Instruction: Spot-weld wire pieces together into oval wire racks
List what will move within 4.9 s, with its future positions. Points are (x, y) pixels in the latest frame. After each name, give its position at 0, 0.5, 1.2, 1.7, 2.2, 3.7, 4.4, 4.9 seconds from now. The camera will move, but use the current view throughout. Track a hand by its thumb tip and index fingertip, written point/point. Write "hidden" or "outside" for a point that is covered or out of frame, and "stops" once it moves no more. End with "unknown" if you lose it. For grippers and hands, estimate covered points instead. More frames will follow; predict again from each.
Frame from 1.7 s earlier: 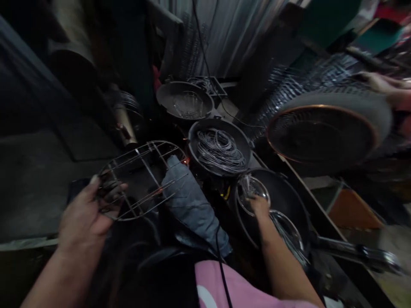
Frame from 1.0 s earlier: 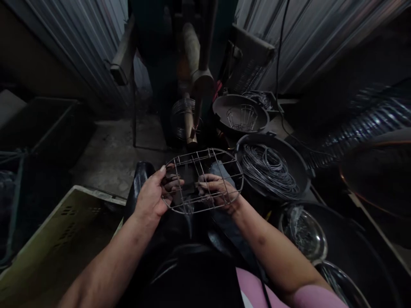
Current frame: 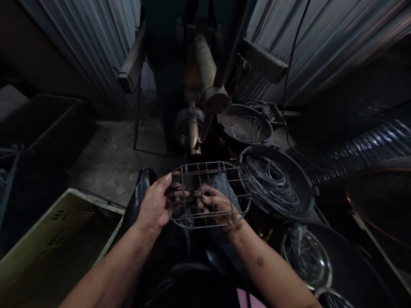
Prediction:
oval wire rack: (209, 194) (208, 182) (211, 170) (211, 175) (182, 267) (201, 178) (201, 171) (207, 177)
short wire piece: (201, 192) (203, 181) (204, 168) (205, 173) hidden (197, 175) (200, 169) (203, 174)
left hand: (173, 178)/(177, 174) (175, 164)/(179, 162) (176, 152)/(182, 151) (178, 157)/(181, 154) (205, 243)/(212, 237) (172, 157)/(173, 158) (175, 149)/(174, 152) (180, 156)/(181, 156)
right hand: (203, 199)/(202, 195) (204, 185)/(201, 183) (206, 173)/(203, 170) (208, 178)/(206, 175) unknown

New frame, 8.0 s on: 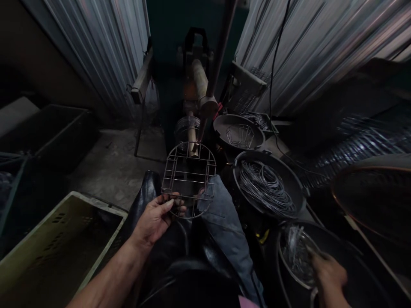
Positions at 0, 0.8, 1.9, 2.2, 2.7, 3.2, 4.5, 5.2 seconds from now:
oval wire rack: (189, 180) (195, 157) (196, 155) (197, 157) (195, 152) (194, 148) (194, 147) (191, 227)
short wire piece: hidden (226, 217) (200, 158) (196, 160) (195, 155) (195, 148) (202, 145) hidden
left hand: (174, 203)/(175, 196) (186, 177)/(187, 172) (189, 179)/(190, 175) (189, 181)/(190, 176) (189, 174)/(189, 171) (189, 167)/(190, 163) (191, 159)/(192, 155) (169, 217)/(175, 212)
right hand: (307, 244)/(307, 251) (227, 226)/(227, 224) (201, 163)/(198, 158) (199, 165)/(198, 166) (198, 158)/(195, 160) (198, 152)/(195, 153) (205, 142)/(203, 143) (222, 193)/(221, 187)

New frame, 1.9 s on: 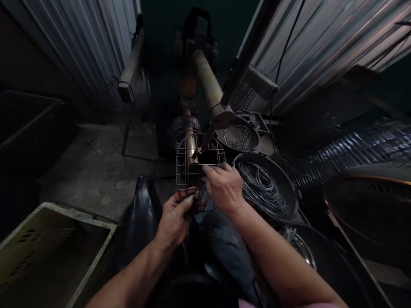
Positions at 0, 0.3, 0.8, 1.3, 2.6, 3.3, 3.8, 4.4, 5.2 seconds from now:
oval wire rack: (200, 167) (201, 169) (199, 162) (198, 158) (198, 156) (196, 252) (194, 248) (190, 253) (192, 261)
short wire piece: (204, 169) (200, 170) (198, 165) (199, 157) (206, 153) hidden hidden hidden hidden
left hand: (194, 197)/(194, 190) (194, 199)/(194, 192) (193, 191)/(193, 186) (194, 182)/(194, 177) (197, 173)/(197, 167) (171, 242)/(176, 233) (164, 236)/(168, 221) (158, 238)/(162, 225) (163, 253)/(167, 236)
right hand: (206, 175)/(202, 169) (203, 177)/(201, 178) (203, 169)/(198, 170) (203, 162)/(199, 163) (210, 151)/(206, 151) (229, 208)/(226, 199) (218, 223)/(222, 221) (216, 225)/(218, 223) (224, 248)/(211, 225)

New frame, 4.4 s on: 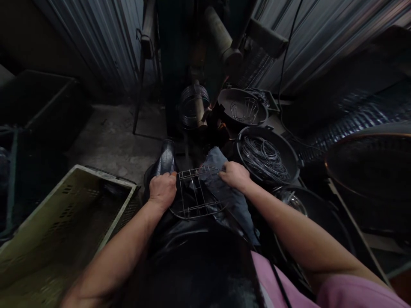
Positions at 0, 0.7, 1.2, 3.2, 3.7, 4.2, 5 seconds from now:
oval wire rack: (199, 192) (202, 190) (176, 188) hidden hidden hidden (223, 176)
oval wire ring: hidden hidden (198, 194) hidden (332, 134) (342, 156) (244, 174)
left hand: (173, 179)/(175, 174) (179, 184)/(181, 175) (149, 186)/(148, 179) unknown
right hand: (221, 173)/(223, 174) (227, 181)/(217, 169) (225, 176)/(223, 175) (275, 151)/(272, 151) (352, 152)/(346, 148) (372, 178)/(369, 172) (278, 164)/(278, 161)

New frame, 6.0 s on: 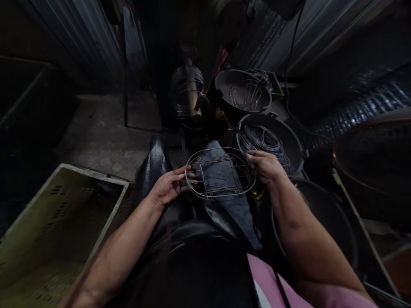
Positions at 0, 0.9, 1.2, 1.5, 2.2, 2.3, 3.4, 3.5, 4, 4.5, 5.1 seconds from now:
oval wire rack: (220, 175) (218, 176) (217, 176) (216, 177) (215, 177) (215, 175) (228, 168) (230, 165) (221, 137) (220, 190) (220, 187)
oval wire ring: (220, 172) (218, 175) (218, 175) (216, 176) (216, 176) (215, 174) (229, 167) (230, 164) (222, 133) (220, 190) (220, 187)
left hand: (185, 177)/(190, 168) (191, 178)/(187, 164) (195, 177)/(188, 163) (192, 179)/(187, 162) (191, 172)/(190, 151) (193, 158)/(190, 149) (197, 180)/(203, 171) (198, 174)/(202, 166) (195, 143)/(193, 137) (195, 176)/(197, 175) (195, 182)/(199, 176)
right hand: (244, 156)/(245, 154) (243, 165)/(246, 160) (242, 167)/(243, 163) (241, 167)/(241, 160) (241, 165)/(240, 158) (242, 165)/(241, 159) (258, 158)/(252, 156) (261, 158)/(254, 154) (251, 133)/(248, 129) (243, 173)/(242, 175) (296, 178)/(291, 177)

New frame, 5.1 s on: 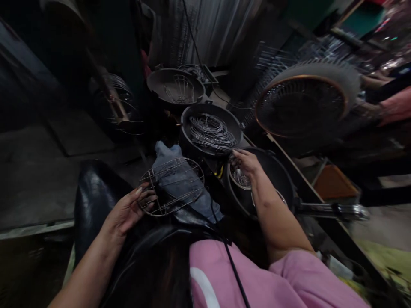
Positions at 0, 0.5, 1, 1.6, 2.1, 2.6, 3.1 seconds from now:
oval wire rack: (171, 186) (172, 186) (156, 179) (124, 171) (124, 166) (125, 165) (123, 158)
oval wire ring: (171, 186) (172, 186) (156, 179) (124, 171) (124, 166) (125, 165) (123, 158)
short wire piece: hidden hidden hidden (129, 168) (125, 160) (127, 162) (125, 152)
left hand: (144, 192)/(148, 185) (148, 188)/(150, 180) (118, 185)/(124, 178) (77, 180)/(74, 171) (73, 174)/(76, 166) (74, 171)/(77, 164) (72, 161)/(76, 155)
right hand: (231, 153)/(230, 153) (238, 173)/(239, 172) unknown

